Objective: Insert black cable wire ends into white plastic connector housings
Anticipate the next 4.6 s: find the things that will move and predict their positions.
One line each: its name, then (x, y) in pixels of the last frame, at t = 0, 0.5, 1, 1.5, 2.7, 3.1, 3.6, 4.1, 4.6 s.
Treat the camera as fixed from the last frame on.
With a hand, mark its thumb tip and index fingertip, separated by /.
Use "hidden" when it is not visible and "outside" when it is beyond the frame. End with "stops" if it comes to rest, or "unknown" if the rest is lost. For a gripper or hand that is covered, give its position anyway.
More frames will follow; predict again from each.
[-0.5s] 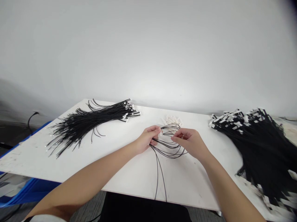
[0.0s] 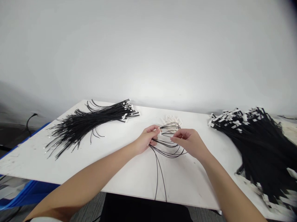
right hand: (172, 138)/(174, 142) (173, 136)/(175, 139) (171, 137)/(173, 141) (171, 136)/(171, 137) (198, 121)/(191, 126) (208, 114)/(201, 122) (170, 136)/(172, 141) stops

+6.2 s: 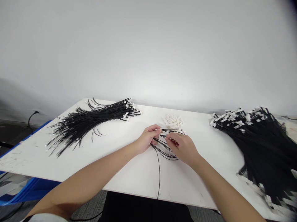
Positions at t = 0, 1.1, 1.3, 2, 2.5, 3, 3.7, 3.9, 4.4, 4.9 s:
black multi-wire cable with white connectors: (166, 148) (172, 136) (170, 136) (174, 143) (170, 148) (169, 148) (167, 149) (167, 149) (167, 148) (168, 154)
right hand: (169, 140)/(170, 144) (161, 153)/(157, 155) (165, 146)/(161, 147) (231, 111)/(214, 110) (168, 137)/(172, 140) (168, 137)/(172, 142) (166, 138)/(170, 143) (166, 139)/(169, 144) (167, 138)/(171, 141) (171, 137)/(170, 136)

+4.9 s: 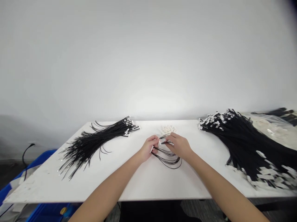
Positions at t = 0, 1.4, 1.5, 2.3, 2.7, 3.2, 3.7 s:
black multi-wire cable with white connectors: (167, 157) (168, 140) (170, 139) (195, 135) (285, 103) (264, 92) (246, 121)
left hand: (160, 139)/(157, 142) (163, 146)/(163, 150) (163, 146)/(164, 148) (166, 150)/(170, 140) (162, 148)/(166, 136) (153, 142)/(155, 131) (153, 143)/(155, 131)
right hand: (167, 142)/(167, 142) (175, 127)/(178, 125) (174, 129)/(178, 125) (206, 116)/(212, 115) (265, 93)/(272, 87) (262, 98)/(263, 98) (242, 119)/(245, 121)

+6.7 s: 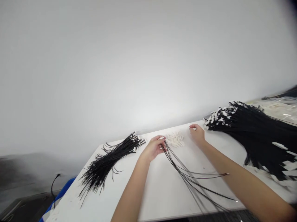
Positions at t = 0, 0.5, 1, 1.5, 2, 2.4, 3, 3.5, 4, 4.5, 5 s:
black multi-wire cable with white connectors: (186, 175) (181, 184) (186, 189) (175, 184) (173, 183) (173, 182) (172, 184) (173, 186) (172, 181) (171, 183) (171, 184)
white plastic connector housing: (194, 128) (187, 133) (187, 139) (186, 138) (169, 145) (165, 145) stops
left hand: (165, 139)/(165, 138) (165, 152)/(166, 146) (166, 160)/(168, 156) (166, 155)/(168, 155) (168, 145)/(168, 149) (165, 142)/(165, 148) stops
right hand: (192, 129)/(190, 127) (185, 134)/(184, 134) (185, 145)/(184, 143) (183, 143)/(183, 143) (168, 149)/(166, 144) (169, 155)/(168, 157) (169, 154)/(166, 157) (168, 159)/(167, 161) (174, 198)/(173, 177) (167, 164)/(167, 164) (169, 155)/(166, 159)

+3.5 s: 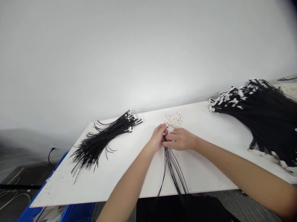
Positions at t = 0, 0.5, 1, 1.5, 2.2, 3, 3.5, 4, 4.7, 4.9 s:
right hand: (168, 141)/(167, 143) (178, 186)/(176, 162) (168, 147)/(168, 147) (170, 137)/(167, 141) (170, 138)/(168, 138) (205, 102)/(205, 101) (176, 121)/(175, 122) (174, 125)/(173, 126) stops

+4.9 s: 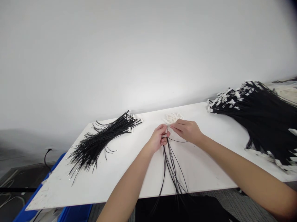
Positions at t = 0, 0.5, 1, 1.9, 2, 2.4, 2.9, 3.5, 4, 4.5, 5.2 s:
right hand: (174, 128)/(172, 127) (174, 128)/(172, 128) (174, 130)/(171, 129) (172, 137)/(171, 140) (172, 137)/(170, 139) (170, 137)/(168, 137) (177, 118)/(180, 120) (193, 107)/(193, 108) (194, 104)/(196, 105) (184, 126)/(184, 127) (185, 126)/(185, 127)

